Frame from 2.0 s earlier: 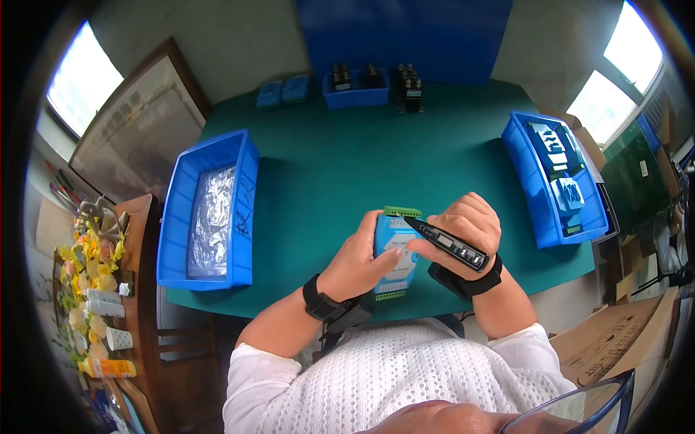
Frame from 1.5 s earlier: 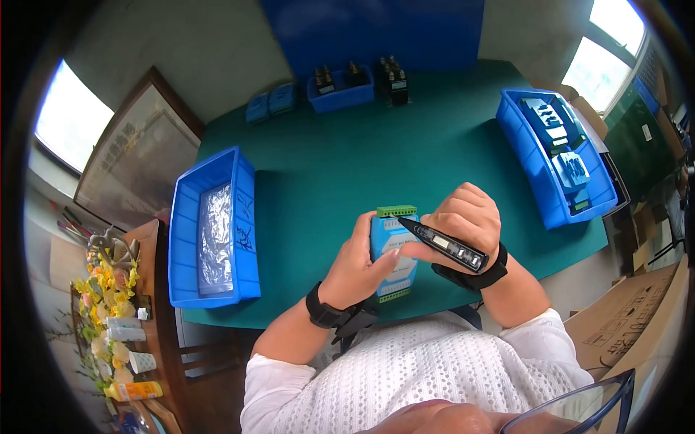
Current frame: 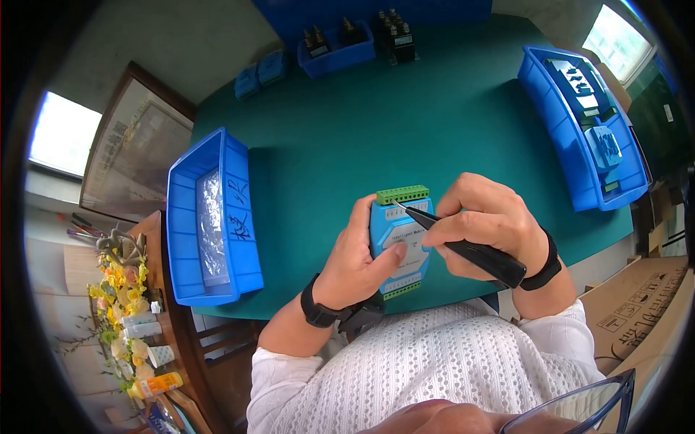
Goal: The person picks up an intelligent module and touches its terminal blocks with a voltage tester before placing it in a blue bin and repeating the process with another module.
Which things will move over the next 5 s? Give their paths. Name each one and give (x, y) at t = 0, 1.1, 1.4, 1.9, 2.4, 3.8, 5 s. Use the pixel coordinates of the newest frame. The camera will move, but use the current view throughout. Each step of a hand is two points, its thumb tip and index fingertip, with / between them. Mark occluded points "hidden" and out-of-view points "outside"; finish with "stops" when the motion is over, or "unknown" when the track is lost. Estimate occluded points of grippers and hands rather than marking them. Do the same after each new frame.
blue module with green terminal blocks: (401, 243) (404, 244) (410, 249) (408, 247) (408, 248) (346, 191) (339, 183)
black voltage tester pen: (467, 248) (490, 168) (485, 207) (474, 214) (474, 222) (489, 142) (454, 236)
left hand: (401, 246)/(385, 193) (398, 248)/(392, 193) (402, 249)/(400, 200) (404, 250)/(401, 198) (406, 249)/(401, 200) (289, 180)/(356, 161) (279, 186)/(355, 166)
right hand: (447, 237)/(438, 236) (470, 169)/(458, 159) (432, 234)/(446, 192) (420, 238)/(437, 200) (416, 240)/(438, 206) (489, 134)/(460, 128) (419, 263)/(428, 222)

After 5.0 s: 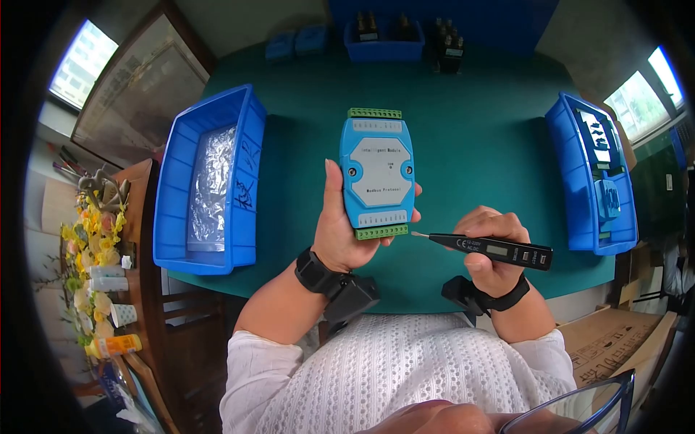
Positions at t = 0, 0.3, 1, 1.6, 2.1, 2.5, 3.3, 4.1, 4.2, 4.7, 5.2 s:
blue module with green terminal blocks: (379, 173) (380, 175) (383, 178) (385, 178) (390, 180) (390, 180) (385, 183) (392, 183) (391, 184) (395, 183) (397, 185)
black voltage tester pen: (492, 248) (487, 248) (477, 247) (478, 250) (474, 252) (480, 251) (476, 258) (476, 259) (476, 261) (480, 249) (474, 249)
left hand: (315, 159)/(397, 159) (320, 160)/(396, 163) (325, 159)/(397, 163) (327, 160)/(397, 161) (336, 160)/(401, 166) (335, 161)/(403, 166) (323, 172)/(396, 164) (337, 167)/(405, 170) (337, 167)/(403, 167) (338, 162)/(404, 167) (344, 161)/(408, 170)
right hand: (456, 268)/(469, 231) (450, 265)/(462, 231) (442, 254)/(449, 235) (443, 257)/(449, 241) (433, 258)/(446, 243) (440, 259)/(451, 243) (424, 276)/(455, 247) (428, 277)/(462, 254) (428, 279)/(462, 255) (440, 273)/(455, 242) (434, 264)/(449, 240)

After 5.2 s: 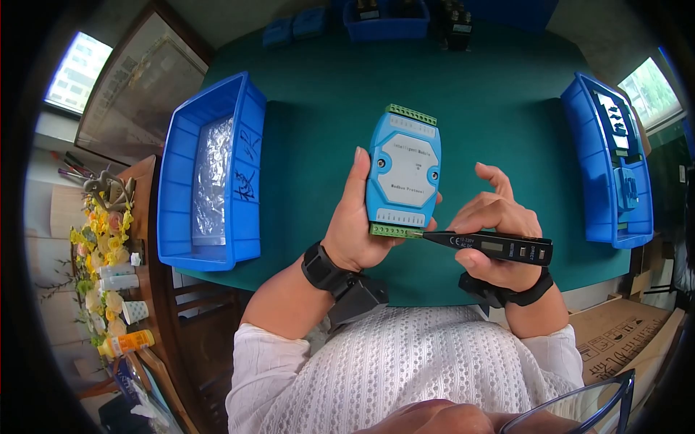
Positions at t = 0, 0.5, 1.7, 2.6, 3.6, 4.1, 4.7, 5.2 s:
blue module with green terminal blocks: (405, 171) (414, 179) (404, 173) (402, 171) (419, 179) (402, 171) (404, 173) (409, 175)
black voltage tester pen: (490, 245) (489, 254) (489, 247) (490, 256) (479, 273) (496, 249) (483, 257) (483, 256)
left hand: (345, 147)/(416, 154) (368, 150)/(429, 165) (346, 149)/(417, 155) (346, 149)/(416, 153) (375, 150)/(429, 162) (344, 149)/(417, 155) (348, 153)/(418, 156) (355, 151)/(421, 158)
right hand: (445, 261)/(462, 234) (457, 263)/(459, 248) (447, 259)/(455, 238) (439, 268)/(458, 239) (450, 268)/(449, 262) (454, 272)/(465, 243) (431, 277)/(447, 243) (436, 268)/(451, 243)

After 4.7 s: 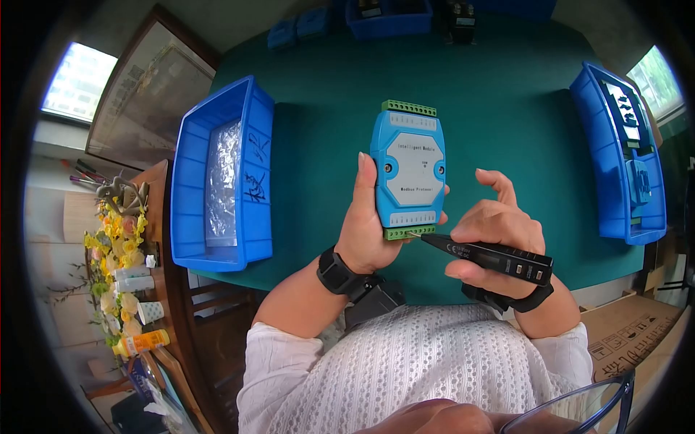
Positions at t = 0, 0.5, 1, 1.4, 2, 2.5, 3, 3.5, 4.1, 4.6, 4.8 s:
left hand: (352, 152)/(425, 153) (359, 151)/(428, 155) (363, 148)/(428, 154) (364, 150)/(431, 159) (354, 152)/(427, 152) (366, 151)/(429, 156) (362, 151)/(430, 155) (363, 152)/(429, 154) (365, 152)/(430, 156) stops
right hand: (437, 276)/(453, 241) (442, 267)/(457, 242) (442, 262)/(457, 239) (441, 269)/(458, 240) (447, 274)/(465, 242) (444, 257)/(457, 242) (445, 266)/(463, 244) (436, 264)/(452, 244) (440, 260)/(455, 242) stops

